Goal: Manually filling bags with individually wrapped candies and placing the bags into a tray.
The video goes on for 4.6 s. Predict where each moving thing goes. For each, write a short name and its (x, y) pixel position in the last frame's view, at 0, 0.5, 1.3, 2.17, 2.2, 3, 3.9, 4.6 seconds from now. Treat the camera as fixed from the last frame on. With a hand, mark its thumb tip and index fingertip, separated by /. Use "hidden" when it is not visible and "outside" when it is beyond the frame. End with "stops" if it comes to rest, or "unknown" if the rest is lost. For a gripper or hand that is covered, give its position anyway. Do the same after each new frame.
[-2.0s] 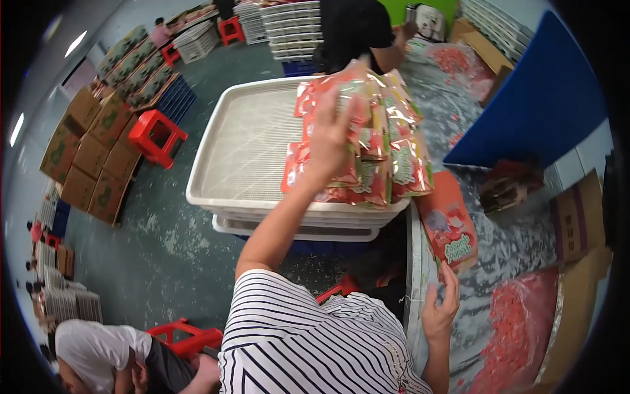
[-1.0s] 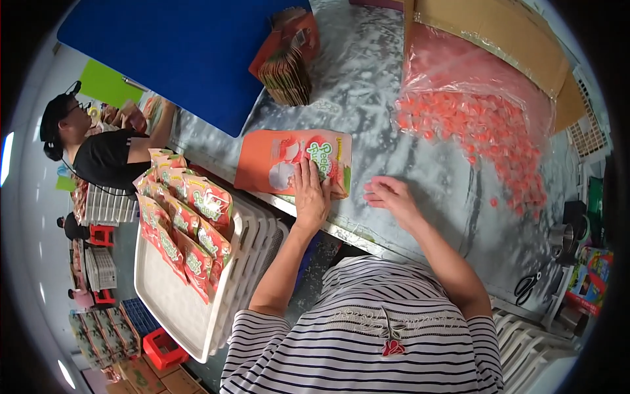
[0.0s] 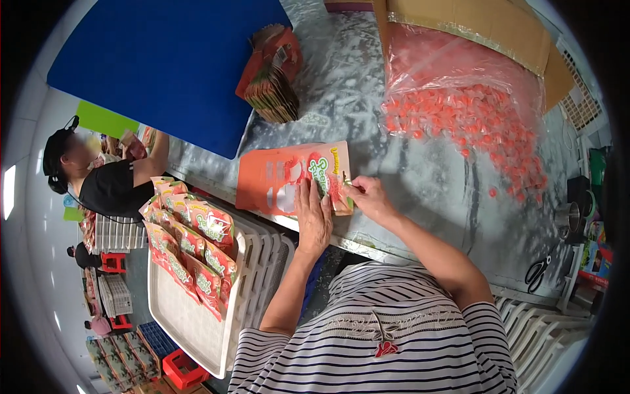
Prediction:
red Peeled Fudge pouch: (295, 179) (373, 237) (385, 259) (399, 260) (399, 259) (406, 259) (397, 261) (396, 264)
left hand: (327, 199)/(313, 181) (373, 246)/(393, 226) (384, 258)/(392, 250) (392, 247)/(397, 242) (392, 246)/(397, 241) (396, 251)/(404, 244) (388, 245)/(392, 241) (384, 252)/(394, 242)
right hand: (344, 187)/(350, 190) (387, 245)/(395, 244) (400, 246)/(402, 245) (501, 171)/(513, 162) (494, 174)/(506, 163) (473, 174)/(484, 162) (473, 229)/(488, 208) (430, 221)/(434, 206)

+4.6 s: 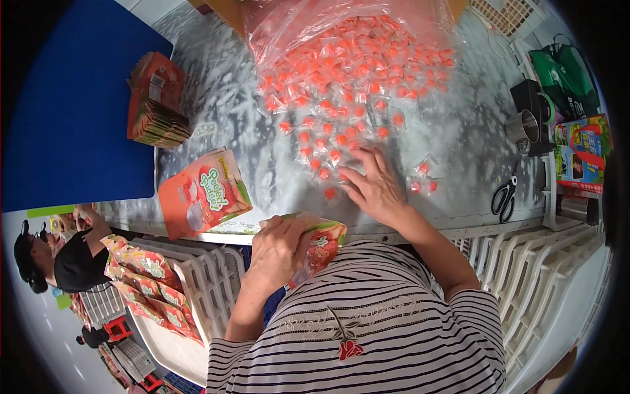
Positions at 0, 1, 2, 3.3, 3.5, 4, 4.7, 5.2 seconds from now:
red Peeled Fudge pouch: (315, 248) (317, 247) (322, 245) stops
handful of wrapped red candies: hidden (389, 178) (378, 190) (339, 198) (334, 206) (323, 209) hidden hidden
left hand: (303, 238)/(308, 225) (305, 236)/(310, 225) (315, 232)/(317, 222) (341, 236)/(342, 228) (340, 237)/(343, 227) (331, 235)/(334, 222) (334, 245)/(333, 236) (328, 257)/(326, 248)
right hand: (350, 186)/(347, 169) (377, 190)/(378, 174) (370, 183)/(375, 186) (319, 177)/(322, 177) (318, 182)/(323, 178) (338, 216)/(331, 200) (340, 208)/(338, 203) (310, 188)/(303, 179)

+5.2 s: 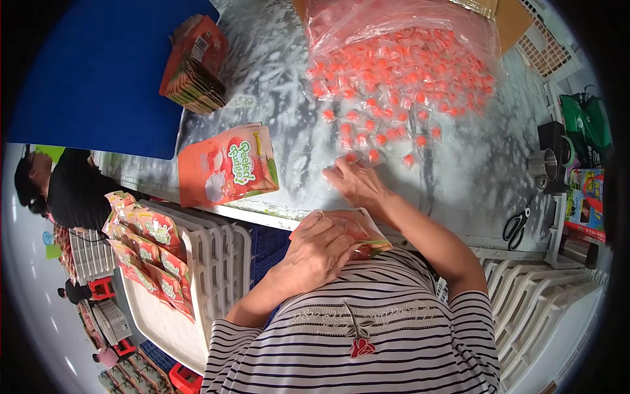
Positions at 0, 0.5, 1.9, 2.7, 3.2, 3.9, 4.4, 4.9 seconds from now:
red Peeled Fudge pouch: (349, 234) (346, 233) (335, 234) (338, 235) (348, 229) (345, 222) (344, 230) (337, 231)
handful of wrapped red candies: hidden hidden (378, 190) (373, 190) (356, 208) (375, 198) hidden hidden
left hand: (350, 250)/(352, 241) (348, 244)/(351, 234) (328, 235)/(326, 228) (333, 234)/(333, 224) (346, 233)/(347, 224) (359, 227)/(366, 211) (362, 245)/(361, 237) (364, 251)/(366, 244)
right hand: (337, 181)/(331, 171) (355, 219)/(354, 213) (401, 171)/(402, 158) (369, 193)/(368, 182) (359, 208)/(366, 211) (360, 168)/(358, 181) (367, 216)/(363, 210) (366, 236)/(369, 234)

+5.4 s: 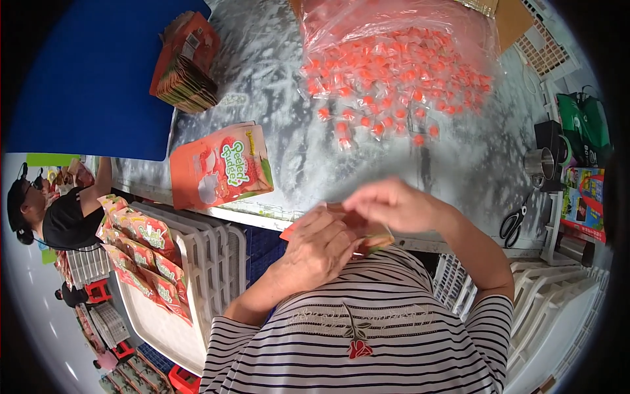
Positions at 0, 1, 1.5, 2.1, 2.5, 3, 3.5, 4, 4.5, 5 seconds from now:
red Peeled Fudge pouch: (345, 231) (335, 226) (333, 225) (331, 226) (327, 227) (322, 226) (311, 228) (311, 228) (324, 218) (342, 205)
handful of wrapped red candies: (354, 130) (342, 152) (349, 150) (347, 156) (353, 155) (335, 205) hidden hidden hidden hidden
pair of wrapped red candies: hidden hidden hidden (314, 145) (314, 145) (314, 145) (313, 130) (311, 186) hidden hidden
left hand: (355, 244)/(352, 238) (341, 239)/(333, 236) (340, 237)/(333, 234) (338, 237)/(330, 235) (333, 234)/(325, 230) (323, 232)/(319, 223) (312, 239)/(305, 235) (314, 231)/(308, 226) (356, 241)/(357, 226) (370, 225)/(372, 207)
right hand: (362, 213)/(352, 210) (331, 137)/(323, 118) (373, 128)/(372, 113) (340, 164)/(335, 146) (346, 136)/(342, 137) (330, 175)/(324, 176) (311, 137)/(312, 120) (310, 188)/(307, 176) (368, 213)/(361, 196) (387, 220)/(381, 202)

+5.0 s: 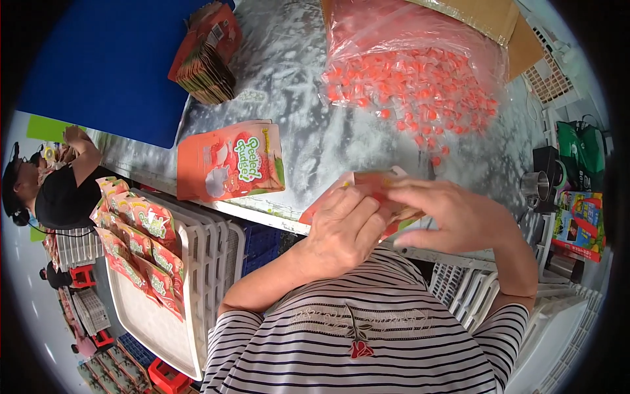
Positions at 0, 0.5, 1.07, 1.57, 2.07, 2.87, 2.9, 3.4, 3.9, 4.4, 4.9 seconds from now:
red Peeled Fudge pouch: (359, 207) (373, 216) (384, 244) (371, 239) (362, 231) (374, 223) (375, 222) (393, 220) (387, 223) (376, 212) (337, 161)
left hand: (382, 229)/(388, 211) (364, 230)/(367, 173) (382, 236)/(389, 223) (367, 226)/(379, 222) (350, 211)/(363, 205) (332, 194)/(354, 195) (333, 194)/(355, 195) (351, 200)/(369, 203) (372, 206)/(373, 198) (343, 187)/(353, 197) (366, 194)/(308, 152)
right hand: (402, 223)/(397, 207) (401, 251)/(394, 241) (398, 268)/(397, 253) (385, 234)/(393, 226) (383, 226)/(390, 208) (408, 193)/(403, 193) (409, 192)/(403, 190) (399, 198)/(390, 193) (396, 198)/(388, 197) (389, 191)/(378, 189) (387, 147)/(375, 136)

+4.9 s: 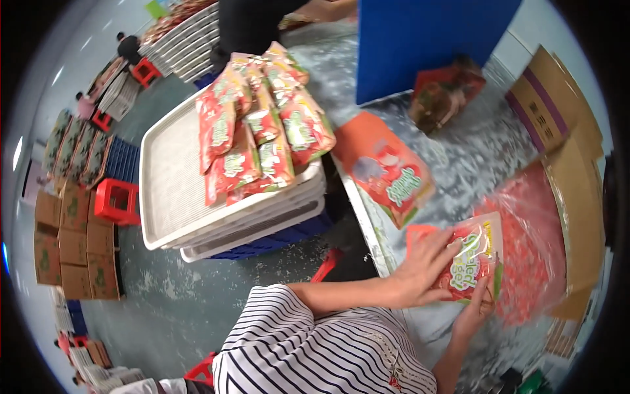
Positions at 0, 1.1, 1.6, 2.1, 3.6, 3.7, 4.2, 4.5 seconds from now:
red Peeled Fudge pouch: (461, 258) (228, 168) stops
red Peeled Fudge pouch: (384, 167) (384, 167) (384, 167) (389, 198) (388, 283) (390, 281) (396, 282) (407, 284)
left hand: (443, 288)/(454, 235) (242, 199)/(218, 166) (376, 212)/(383, 176) (402, 239)/(401, 207) (393, 292)/(410, 288) (391, 300)/(408, 295) (403, 319)/(411, 316) (412, 310)/(417, 307)
right hand: (480, 279)/(478, 265) (394, 244)/(388, 237) (415, 271)/(408, 266) (416, 270)/(413, 261) (412, 291)/(411, 298) (408, 293)/(408, 297) (420, 295)/(419, 289) (453, 297)/(463, 289)

